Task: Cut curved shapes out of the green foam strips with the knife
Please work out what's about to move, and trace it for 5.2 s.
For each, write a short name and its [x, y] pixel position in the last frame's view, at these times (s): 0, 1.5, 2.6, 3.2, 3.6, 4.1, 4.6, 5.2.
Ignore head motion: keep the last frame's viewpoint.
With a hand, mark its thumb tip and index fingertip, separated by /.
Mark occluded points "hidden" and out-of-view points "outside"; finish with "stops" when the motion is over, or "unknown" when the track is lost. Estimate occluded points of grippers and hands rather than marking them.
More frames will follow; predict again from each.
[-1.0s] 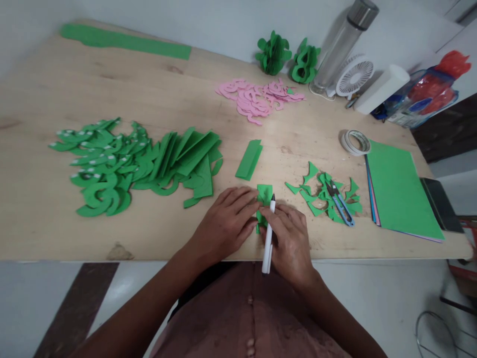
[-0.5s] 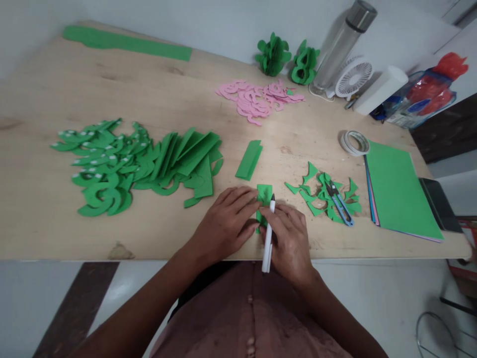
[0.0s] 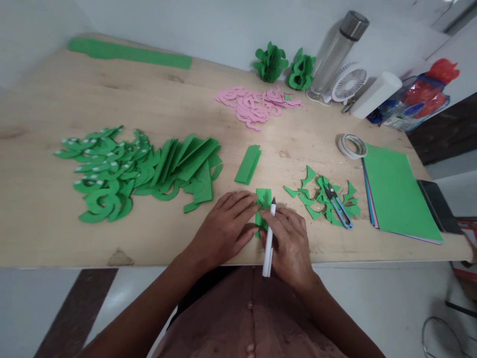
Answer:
white pen: [270, 238] [270, 238] [270, 236] [277, 238] [301, 217] [291, 201] [282, 216] [294, 195]
right hand: [265, 229]/[258, 214] [264, 229]/[257, 211] [264, 229]/[258, 210] [268, 228]/[263, 209] [284, 206]/[273, 199] [269, 196]/[264, 192] [266, 203]/[256, 194] [274, 189]/[268, 189]

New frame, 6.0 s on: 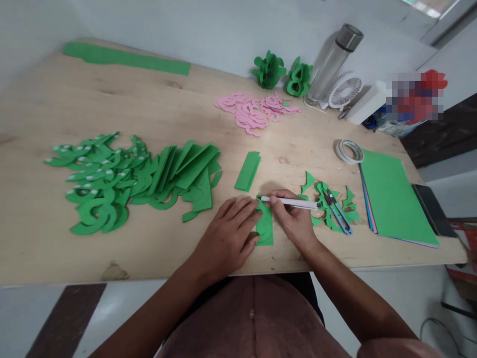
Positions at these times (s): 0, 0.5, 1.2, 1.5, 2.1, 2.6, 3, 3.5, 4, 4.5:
white pen: [289, 202] [288, 203] [291, 208] [292, 210] [294, 213] [293, 209] [292, 209] [292, 210] [294, 214] [296, 217]
right hand: [271, 197]/[267, 199] [270, 198]/[266, 200] [271, 203]/[267, 204] [272, 204]/[268, 205] [274, 208]/[269, 207] [274, 203]/[269, 205] [273, 204]/[267, 205] [274, 204]/[268, 206] [275, 207]/[270, 209] [275, 210]/[270, 211]

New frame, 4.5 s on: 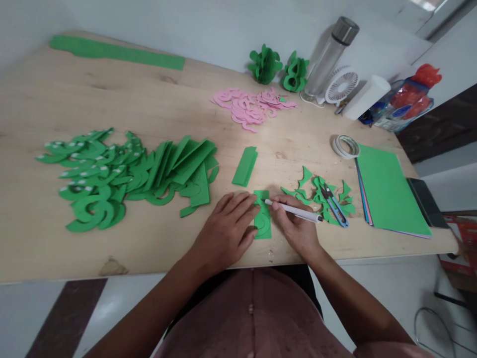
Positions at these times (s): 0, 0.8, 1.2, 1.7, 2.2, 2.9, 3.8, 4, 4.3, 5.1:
white pen: [293, 210] [295, 215] [296, 218] [296, 218] [297, 219] [297, 220] [298, 221] stops
right hand: [273, 203]/[268, 205] [276, 208]/[271, 208] [276, 210]/[272, 209] [277, 212]/[273, 211] [278, 212]/[273, 211] [278, 212]/[273, 211] [278, 213]/[273, 212] stops

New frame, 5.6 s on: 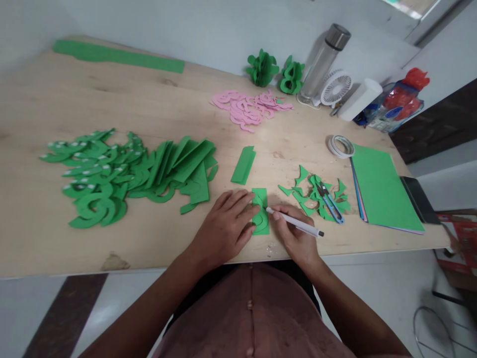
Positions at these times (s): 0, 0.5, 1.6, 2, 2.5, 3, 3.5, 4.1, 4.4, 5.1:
white pen: [294, 221] [293, 223] [293, 214] [300, 214] [281, 228] [280, 228] [278, 229] stops
right hand: [275, 214]/[270, 213] [273, 216]/[269, 214] [273, 209]/[269, 213] [279, 207]/[273, 203] [266, 217]/[257, 207] stops

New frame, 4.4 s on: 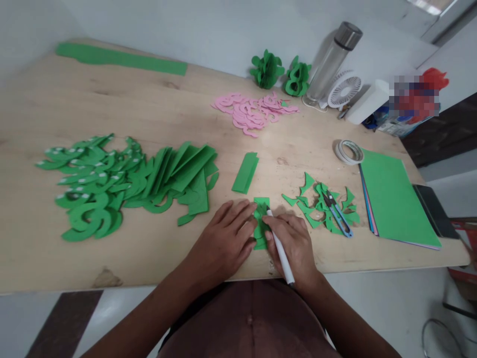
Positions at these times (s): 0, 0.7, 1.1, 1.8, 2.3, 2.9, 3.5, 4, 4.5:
white pen: [279, 246] [279, 248] [279, 248] [278, 246] [306, 238] [300, 232] [292, 252] [289, 255] [292, 251]
right hand: [269, 231]/[261, 221] [269, 231]/[260, 221] [269, 231]/[259, 221] [268, 231]/[258, 222] [285, 229]/[278, 224] [279, 225]/[275, 228] [273, 240]/[264, 229] [272, 241]/[264, 232] [273, 240]/[263, 227]

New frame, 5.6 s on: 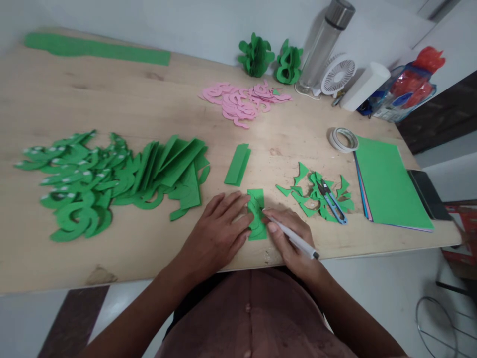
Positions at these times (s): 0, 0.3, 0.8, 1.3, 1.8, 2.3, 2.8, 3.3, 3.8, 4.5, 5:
white pen: [292, 236] [294, 223] [292, 220] [292, 223] [294, 224] [297, 227] [298, 231] [298, 233] [298, 237] [297, 245] [296, 246]
right hand: [269, 226]/[260, 216] [274, 216]/[265, 213] [273, 213]/[265, 216] [272, 217]/[265, 217] [273, 218]/[266, 217] [276, 221]/[269, 221] [277, 225]/[270, 222] [277, 226]/[269, 224] [278, 229]/[270, 226] [277, 234]/[269, 229] [277, 235]/[269, 231]

